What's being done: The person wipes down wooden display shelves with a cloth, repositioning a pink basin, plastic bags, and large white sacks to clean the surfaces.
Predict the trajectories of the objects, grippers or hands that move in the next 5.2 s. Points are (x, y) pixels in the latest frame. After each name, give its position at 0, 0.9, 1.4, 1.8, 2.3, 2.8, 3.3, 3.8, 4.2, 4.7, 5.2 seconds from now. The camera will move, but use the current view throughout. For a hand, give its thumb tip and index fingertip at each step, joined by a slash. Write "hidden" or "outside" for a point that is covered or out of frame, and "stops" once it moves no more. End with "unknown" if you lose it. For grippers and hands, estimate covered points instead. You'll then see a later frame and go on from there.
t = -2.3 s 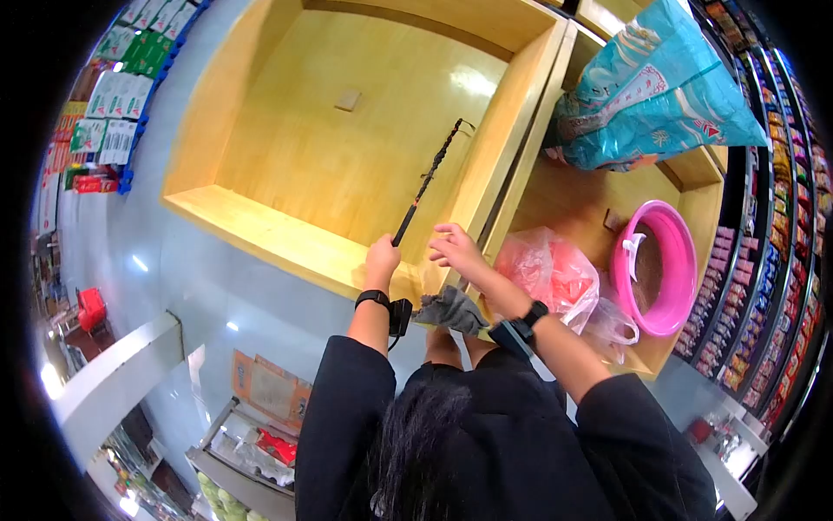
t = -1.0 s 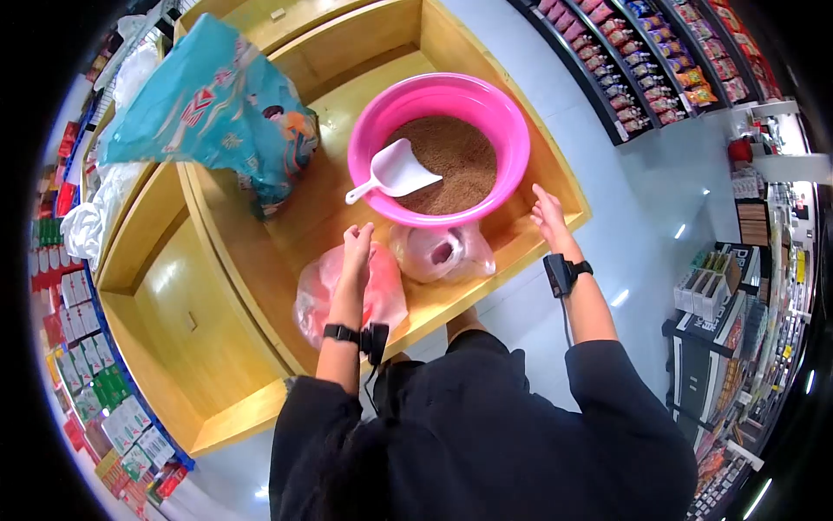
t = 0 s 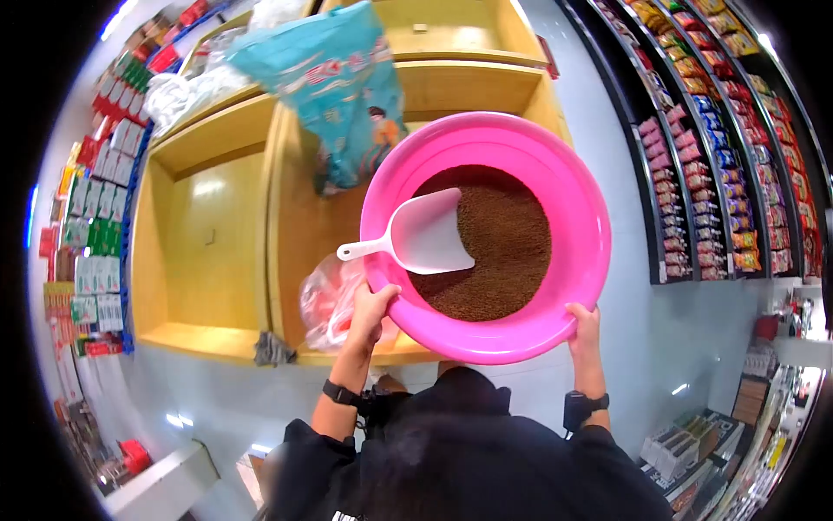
pink basin with brown grain and white scoop: (484, 237) (172, 347) (144, 274) (154, 236) (175, 200) stops
left hand: (397, 281)/(393, 274) (172, 399)/(173, 394) (136, 308)/(139, 306) (145, 262)/(149, 257) (164, 224)/(164, 221) (162, 218)/(167, 223) (181, 290)/(185, 287) (296, 339)/(301, 335) (431, 313)/(436, 299) (460, 308)/(455, 299) (445, 319)/(442, 306)
right hand: (575, 297)/(580, 283) (222, 333)/(228, 320) (172, 272)/(178, 264) (176, 244)/(183, 238) (194, 201)/(203, 194) (191, 225)/(205, 213) (200, 312)/(206, 311) (358, 422)/(362, 419) (459, 374)/(472, 371) (477, 306)/(476, 305) (479, 300)/(486, 301)

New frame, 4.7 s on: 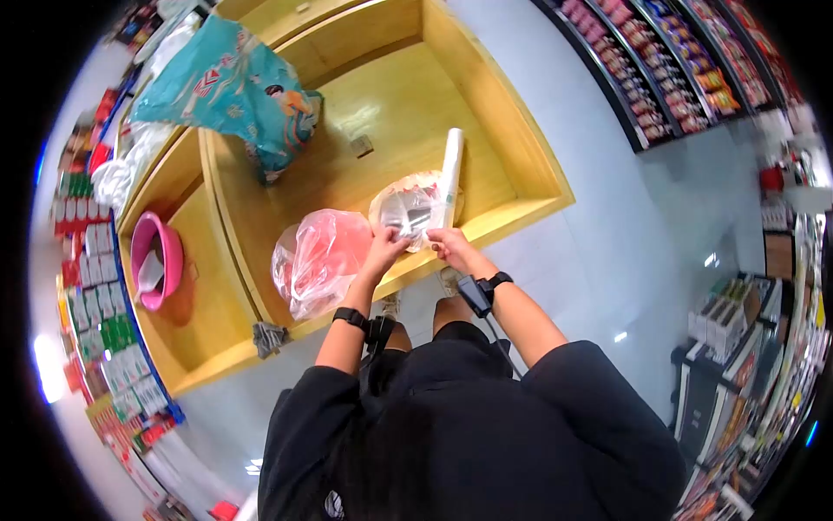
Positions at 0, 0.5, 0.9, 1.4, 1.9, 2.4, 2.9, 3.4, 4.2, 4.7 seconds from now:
clear plastic bag with metal items: (411, 210) (407, 219) (366, 235) (187, 387) (157, 372) (175, 351) (187, 351) (184, 337) stops
white roll of plastic bags: (450, 176) (450, 176) (450, 176) (450, 176) (450, 176) (450, 176) (450, 176) (450, 176) (450, 176) (419, 162)
left hand: (405, 237)/(401, 230) (384, 252)/(380, 240) (277, 265)/(276, 244) (119, 430)/(106, 418) (122, 422)/(120, 416) (147, 378)/(147, 379) (156, 372)/(156, 370) (150, 358)/(150, 356) (337, 241)/(343, 232) (404, 204)/(386, 198)
right hand: (425, 229)/(426, 229) (430, 224)/(437, 222) (420, 168)/(406, 171) (98, 429)/(81, 414) (116, 364)/(113, 362) (160, 347)/(159, 348) (165, 350)/(169, 351) (193, 349)/(197, 343) (399, 365)/(398, 356) (478, 273)/(476, 267)

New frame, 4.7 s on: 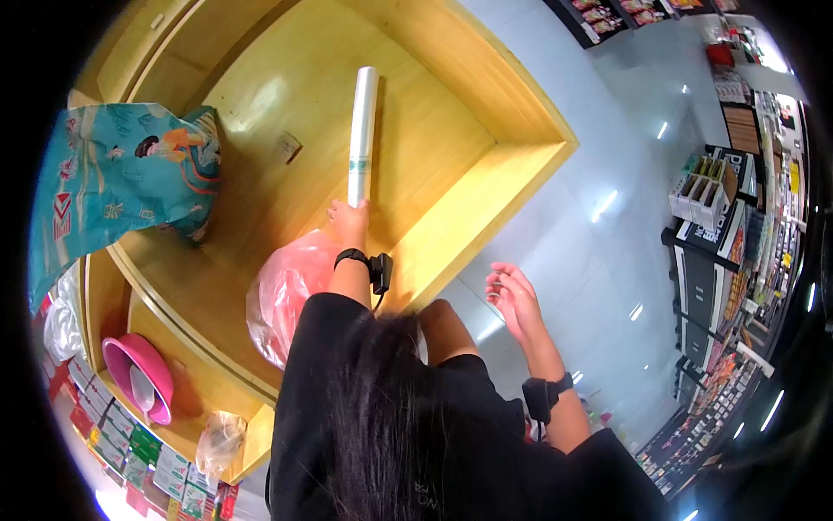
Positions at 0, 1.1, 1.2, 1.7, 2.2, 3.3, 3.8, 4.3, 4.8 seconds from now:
white roll of plastic bags: (362, 139) (274, 220) (268, 219) (262, 215) (247, 350) (234, 367) (233, 356) stops
gray cleaning cloth: (291, 416) (291, 416) (291, 416) (291, 416) (291, 416) (291, 416) (291, 416) (298, 409) (320, 414)
left hand: (364, 198)/(339, 200) (276, 220)/(257, 236) (268, 221)/(257, 234) (287, 311)/(275, 305) (269, 402)/(267, 366) (241, 377)/(237, 379) (234, 372)/(223, 381) (291, 414)/(266, 409) (329, 421)/(322, 427)
right hand: (506, 277)/(498, 267) (325, 209)/(316, 165) (314, 218)/(300, 178) (303, 229)/(298, 208) (306, 410)/(287, 371) (255, 411)/(253, 396) (238, 413)/(237, 401) (302, 380)/(298, 372) (358, 384)/(349, 373)

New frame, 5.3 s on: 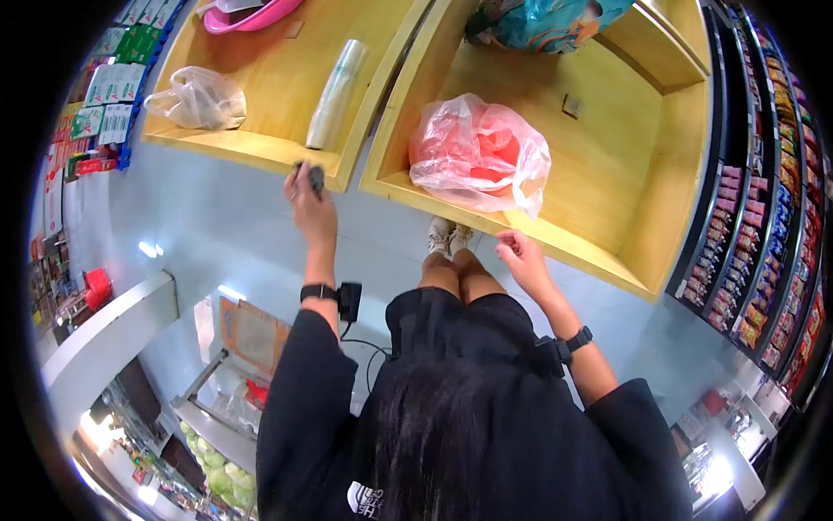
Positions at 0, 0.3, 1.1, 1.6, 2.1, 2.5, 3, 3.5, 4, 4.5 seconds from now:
gray cleaning cloth: (312, 178) (327, 200) (360, 156) (327, 269) (381, 155) (358, 302) (473, 239) (568, 206) (527, 130) (544, 198)
left hand: (325, 173)/(320, 147) (328, 227)/(330, 206) (362, 161)/(341, 151) (334, 276)/(327, 276) (379, 175)/(370, 161) (356, 298)/(349, 292) (457, 223)/(459, 202) (561, 187)/(563, 181) (519, 125)/(520, 121) (538, 189)/(542, 186)
right hand: (500, 248)/(498, 240) (472, 262)/(470, 255) (361, 128)/(373, 115) (326, 275)/(320, 273) (387, 149)/(381, 140) (354, 286)/(350, 281) (487, 246)/(489, 221) (573, 207)/(575, 207) (532, 142)/(533, 138) (547, 200)/(548, 200)

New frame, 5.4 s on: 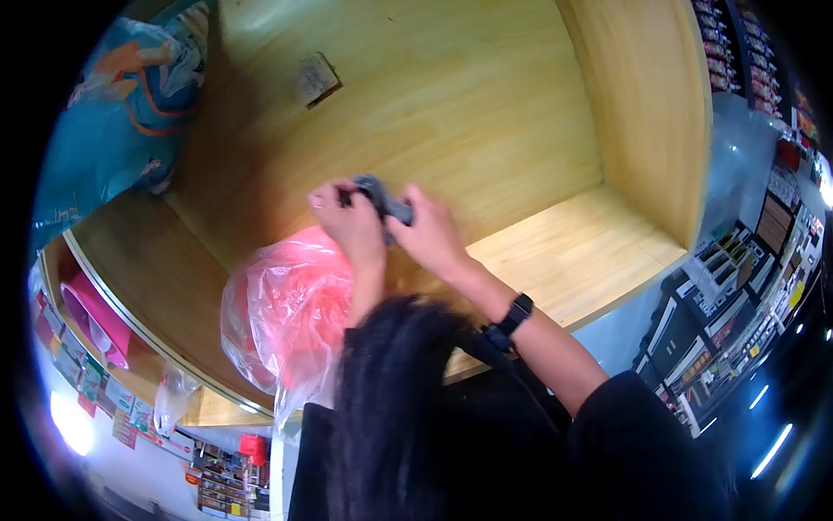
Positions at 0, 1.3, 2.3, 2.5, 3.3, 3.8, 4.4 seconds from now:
gray cleaning cloth: (377, 202) (314, 165) (395, 166) (381, 169) (393, 209) (407, 256) (475, 221)
left hand: (337, 183)/(333, 177) (305, 148)/(295, 135) (368, 141)/(372, 127) (399, 154)/(410, 139) (386, 208)/(381, 197) (403, 265)/(394, 266) (462, 224)/(461, 225)
right hand: (376, 208)/(387, 196) (337, 174)/(340, 161) (382, 191)/(388, 182) (404, 200)/(416, 191) (407, 208)/(403, 201) (423, 263)/(420, 260) (487, 213)/(484, 212)

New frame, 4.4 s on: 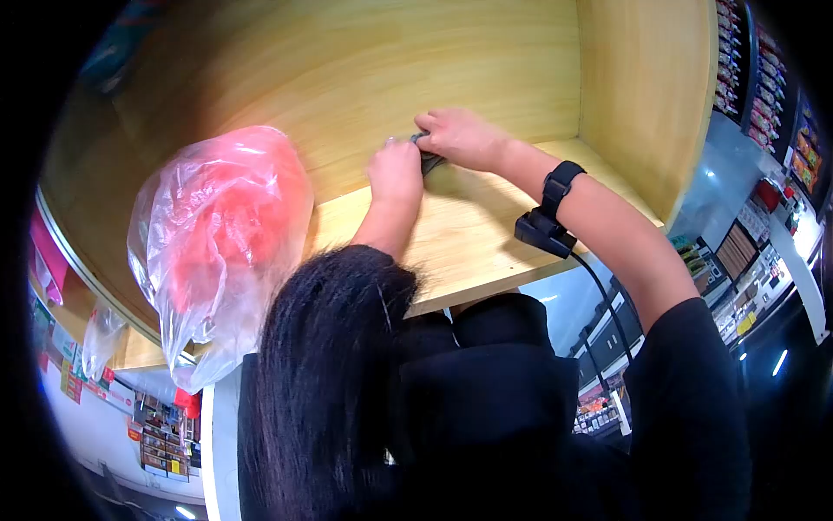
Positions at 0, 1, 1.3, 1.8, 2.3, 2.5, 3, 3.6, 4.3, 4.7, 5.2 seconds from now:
gray cleaning cloth: (424, 150) (451, 134) (441, 148) (484, 138) (602, 242) (641, 327) (620, 349) (586, 123) (478, 135) (486, 154) (641, 314)
left hand: (408, 153)/(408, 154) (427, 132)/(428, 125) (447, 165)/(452, 134) (475, 140)/(479, 124) (601, 249)/(606, 232) (625, 337)/(636, 319) (604, 325)/(624, 308) (522, 74)/(538, 62) (468, 140)/(475, 133) (481, 150)/(481, 146) (627, 326)/(628, 317)
right hand: (439, 141)/(436, 140) (481, 133)/(470, 126) (479, 150)/(480, 150) (476, 130)/(493, 129) (606, 239)/(621, 239) (634, 327)/(646, 321) (626, 335)/(635, 333) (587, 82)/(594, 79) (491, 138)/(491, 128) (497, 158)/(496, 148) (642, 320)/(645, 308)

